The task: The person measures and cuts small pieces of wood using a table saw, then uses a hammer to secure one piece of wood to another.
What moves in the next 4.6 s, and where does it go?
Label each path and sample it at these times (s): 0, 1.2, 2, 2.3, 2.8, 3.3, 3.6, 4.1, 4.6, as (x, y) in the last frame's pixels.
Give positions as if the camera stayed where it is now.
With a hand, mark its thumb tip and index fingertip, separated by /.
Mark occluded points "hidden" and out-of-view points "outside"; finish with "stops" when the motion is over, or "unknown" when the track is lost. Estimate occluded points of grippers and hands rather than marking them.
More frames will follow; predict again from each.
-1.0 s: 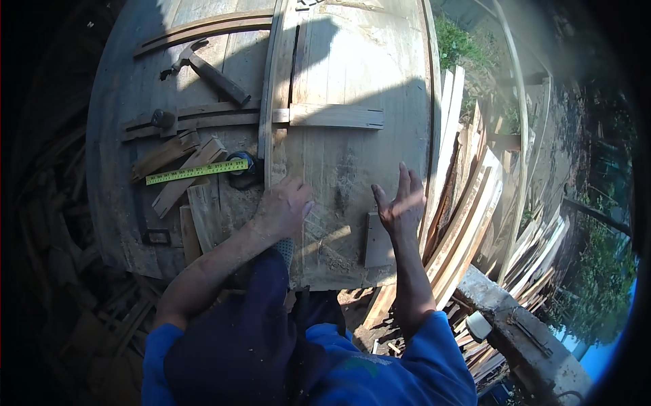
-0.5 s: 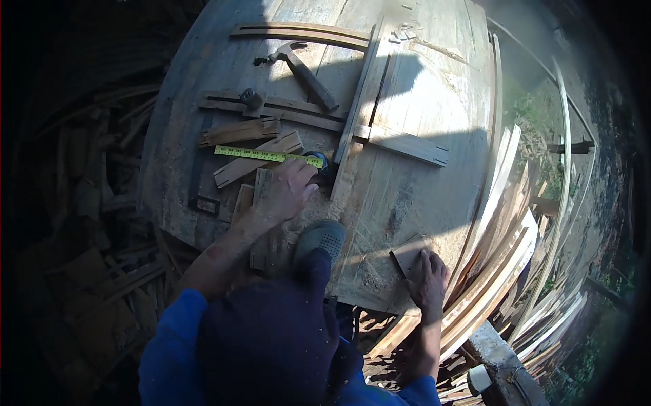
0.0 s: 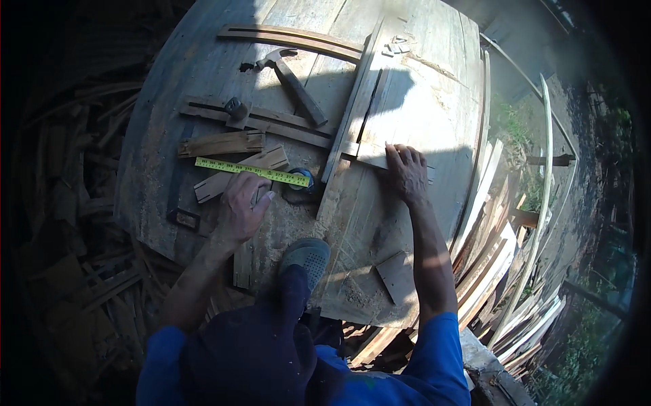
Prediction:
short wooden workpiece with tenon and slotted end: (390, 159) (397, 143) (401, 127) (401, 124) (404, 117) (406, 107) (417, 92) (395, 172) (394, 161)
left hand: (270, 193)/(266, 179) (347, 123)/(344, 124) (350, 108)/(350, 104) (351, 105)/(351, 100) (354, 96)/(354, 93) (356, 88)/(356, 84) (358, 59)/(364, 45) (333, 161)/(342, 140) (339, 147)/(339, 144)
right hand: (385, 169)/(392, 143) (378, 152)/(388, 129) (385, 136)/(394, 113) (387, 134)/(395, 109) (388, 129)/(397, 104) (391, 118)/(399, 95) (408, 106)/(420, 87) (387, 180)/(391, 159) (382, 163)/(382, 154)

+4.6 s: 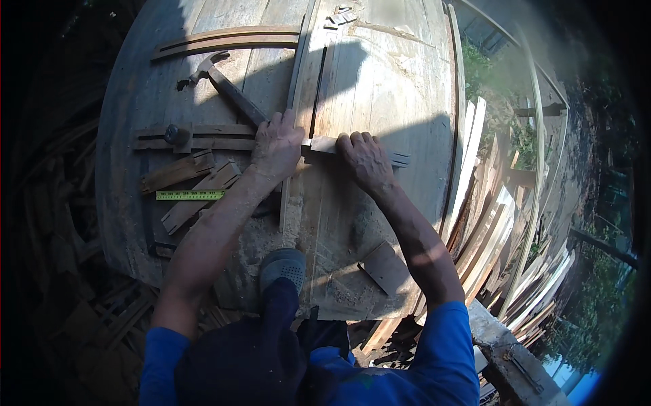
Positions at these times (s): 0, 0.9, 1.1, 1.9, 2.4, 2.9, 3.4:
short wooden workpiece with tenon and slotted end: (355, 151) (361, 111) (362, 109) (366, 89) (368, 123) (352, 178) (352, 157)
left hand: (295, 145)/(294, 142) (301, 94)/(302, 96) (304, 91)/(303, 92) (307, 77)/(307, 72) (283, 76)/(287, 62) (300, 180)/(299, 161) (296, 148)/(295, 147)
right hand: (347, 152)/(345, 142) (346, 115)/(352, 104) (345, 113)/(353, 100) (352, 94)/(357, 83) (370, 133)/(374, 117) (348, 188)/(351, 159) (345, 167)/(347, 138)

